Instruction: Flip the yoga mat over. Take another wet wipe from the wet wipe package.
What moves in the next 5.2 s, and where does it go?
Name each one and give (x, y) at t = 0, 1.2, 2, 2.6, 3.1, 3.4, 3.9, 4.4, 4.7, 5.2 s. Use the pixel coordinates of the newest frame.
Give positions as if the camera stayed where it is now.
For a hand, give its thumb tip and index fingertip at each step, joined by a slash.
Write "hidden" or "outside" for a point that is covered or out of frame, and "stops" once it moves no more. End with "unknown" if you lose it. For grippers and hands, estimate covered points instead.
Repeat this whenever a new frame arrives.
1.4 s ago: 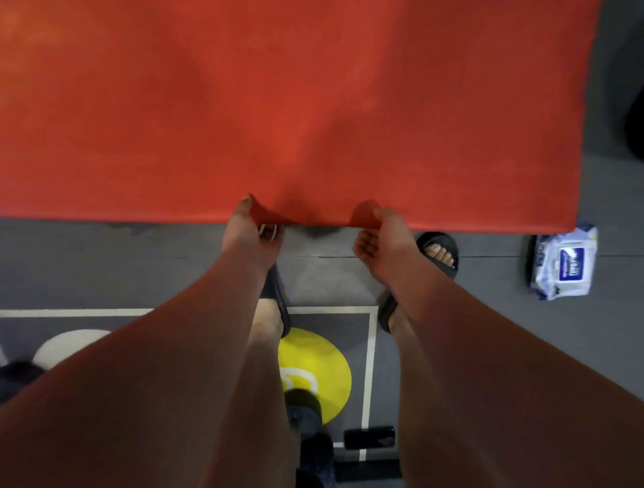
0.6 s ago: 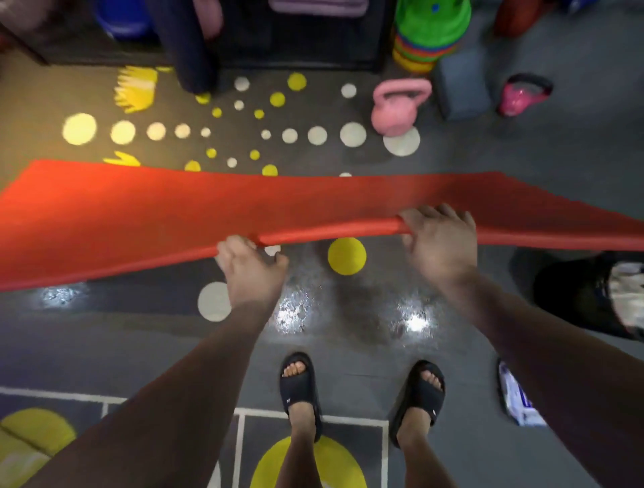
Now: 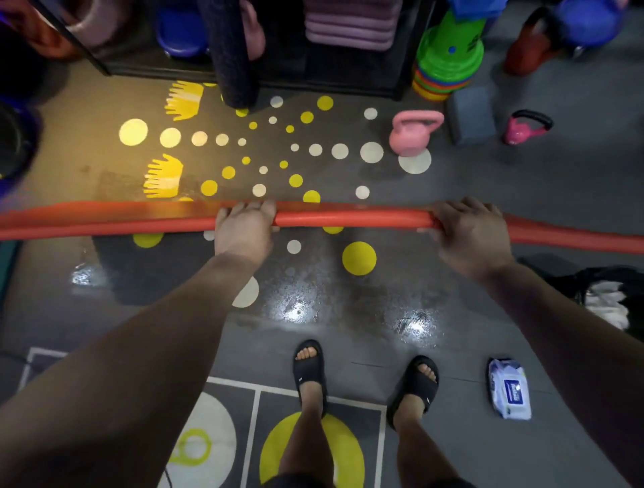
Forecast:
red yoga mat: (312, 215) (305, 274) (332, 250) (332, 250) (361, 271) (366, 285) (392, 291) (448, 311) (452, 321) (465, 382)
purple wet wipe package: (509, 388) (509, 388) (509, 388) (509, 388) (509, 388) (509, 388) (509, 388) (509, 388) (506, 389) (486, 423)
left hand: (270, 223)/(265, 216) (300, 239)/(301, 216) (344, 323)/(341, 314) (373, 345)/(371, 332) (377, 340)/(383, 316) (373, 355)/(377, 334) (407, 366)/(422, 349) (461, 374)/(474, 363) (463, 376)/(470, 364) (469, 418)/(475, 411)
right hand: (427, 229)/(432, 214) (406, 264)/(415, 247) (415, 349)/(417, 342) (436, 368)/(437, 366) (436, 325)/(431, 330) (426, 356)/(425, 361) (434, 365)/(434, 377) (505, 404)/(508, 399) (500, 396)/(516, 397) (482, 424)/(491, 423)

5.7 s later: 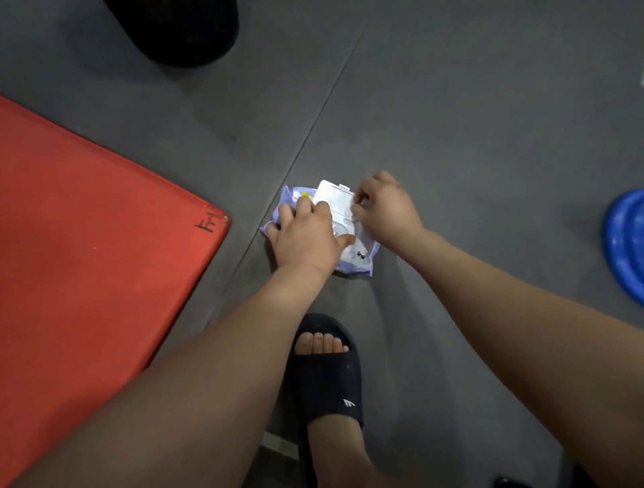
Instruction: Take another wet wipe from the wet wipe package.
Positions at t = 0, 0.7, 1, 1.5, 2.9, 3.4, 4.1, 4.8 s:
purple wet wipe package: (332, 229) (333, 233) (334, 232) (329, 232) (322, 235) (325, 229) (318, 228) (365, 160)
white wet wipe: hidden hidden hidden hidden (340, 215) (401, 198) (341, 210) (273, 224)
left hand: (352, 233)/(324, 213) (327, 233)/(320, 225) (339, 234)/(326, 230) (303, 213)/(295, 207) (290, 219)/(284, 223) (337, 242)/(334, 238) (296, 230)/(295, 217) (221, 260)/(220, 245)
right hand: (358, 208)/(359, 202) (359, 214)/(350, 211) (356, 216)/(347, 215) (354, 224)/(351, 224) (357, 184)/(355, 193) (423, 167)/(429, 174) (322, 240)/(349, 233) (252, 198)/(254, 198)

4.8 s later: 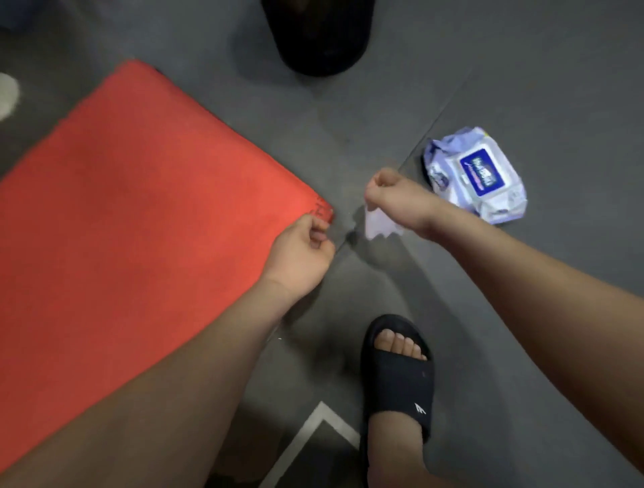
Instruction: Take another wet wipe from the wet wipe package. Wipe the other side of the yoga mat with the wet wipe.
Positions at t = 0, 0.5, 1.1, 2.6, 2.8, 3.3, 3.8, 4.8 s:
white wet wipe: (380, 222) (287, 230) (206, 273) (308, 200) (270, 262) (281, 236) (274, 215) (240, 231)
left hand: (329, 246)/(330, 233) (255, 235)/(254, 256) (140, 251)/(204, 270) (243, 307)/(226, 258) (244, 306)/(225, 258) (247, 307)/(224, 256) (247, 313)/(202, 252) (246, 311)/(198, 251)
right hand: (367, 195)/(367, 196) (299, 204)/(299, 207) (185, 280)/(209, 265) (314, 207)/(311, 206) (287, 280)/(275, 272) (295, 240)/(283, 235) (289, 221)/(279, 219) (250, 252)/(240, 242)

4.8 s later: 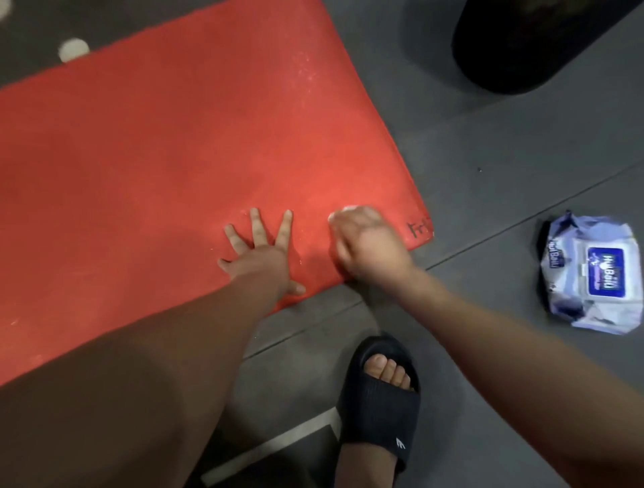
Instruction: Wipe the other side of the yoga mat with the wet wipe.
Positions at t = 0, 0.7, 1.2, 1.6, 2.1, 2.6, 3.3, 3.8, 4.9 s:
white wet wipe: (342, 212) (330, 219) (321, 213) (313, 187) (319, 179) (326, 199) (291, 260) (285, 283) (346, 260)
left hand: (308, 291)/(290, 211) (307, 290)/(291, 210) (307, 291)/(291, 209) (278, 282)/(275, 213) (271, 282)/(253, 213) stops
right hand: (343, 238)/(336, 222) (338, 238)/(327, 226) (330, 219)/(322, 212) (326, 197)/(317, 196) (328, 185)/(324, 187) (333, 203)/(330, 204) (304, 269)/(293, 262) (299, 292)/(290, 279) (352, 275)/(347, 261)

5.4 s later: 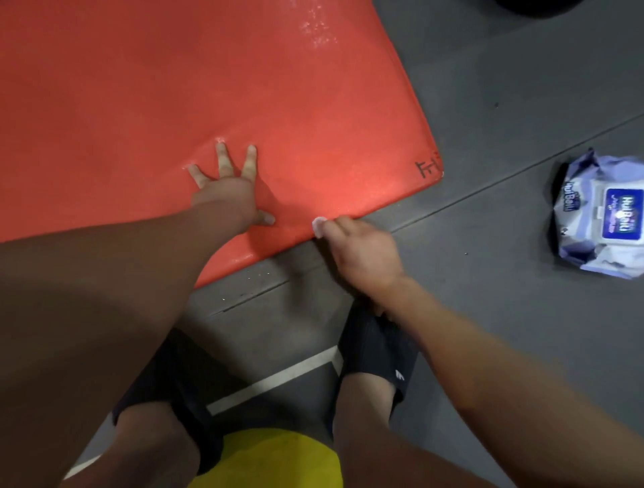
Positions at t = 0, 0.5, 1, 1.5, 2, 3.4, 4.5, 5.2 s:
white wet wipe: (320, 226) (314, 221) (333, 201) (316, 178) (345, 169) (304, 123) (267, 222) (391, 172)
left hand: (272, 221)/(252, 146) (238, 254)/(231, 195) (235, 257)/(228, 193) (227, 248)/(227, 188) (258, 235)/(248, 173) (266, 232)/(222, 152) (252, 233)/(224, 152) (255, 229)/(226, 158)
right hand: (329, 242)/(320, 224) (313, 235)/(316, 222) (334, 209)/(339, 206) (321, 190)/(326, 179) (351, 180)/(355, 168) (317, 131)/(319, 126) (282, 238)/(275, 220) (399, 188)/(396, 178)

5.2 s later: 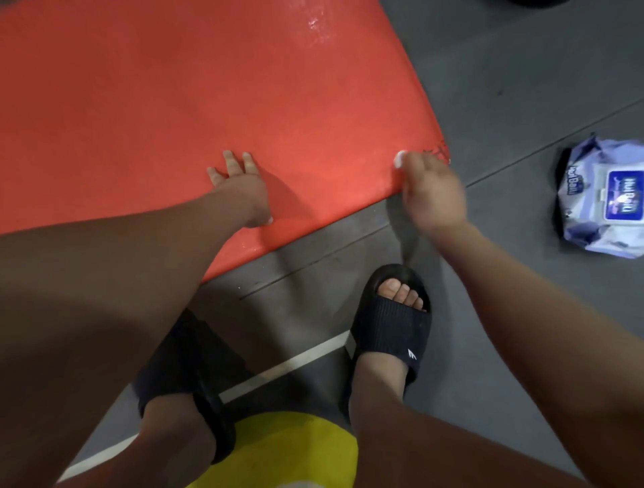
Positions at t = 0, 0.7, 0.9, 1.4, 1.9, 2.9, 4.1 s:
white wet wipe: (401, 159) (416, 155) (377, 174) (400, 198) (385, 192) (403, 201) (392, 203)
left hand: (269, 218)/(241, 151) (320, 178)/(314, 161) (381, 175)/(356, 169) (386, 202)/(381, 208) (354, 190)/(366, 199) (394, 185)/(380, 174) (380, 194)/(375, 209)
right hand: (408, 174)/(405, 165) (430, 150)/(419, 144) (387, 183)/(383, 177) (429, 153)/(418, 190) (404, 182)/(400, 194) (417, 198)/(425, 171) (403, 196)/(418, 200)

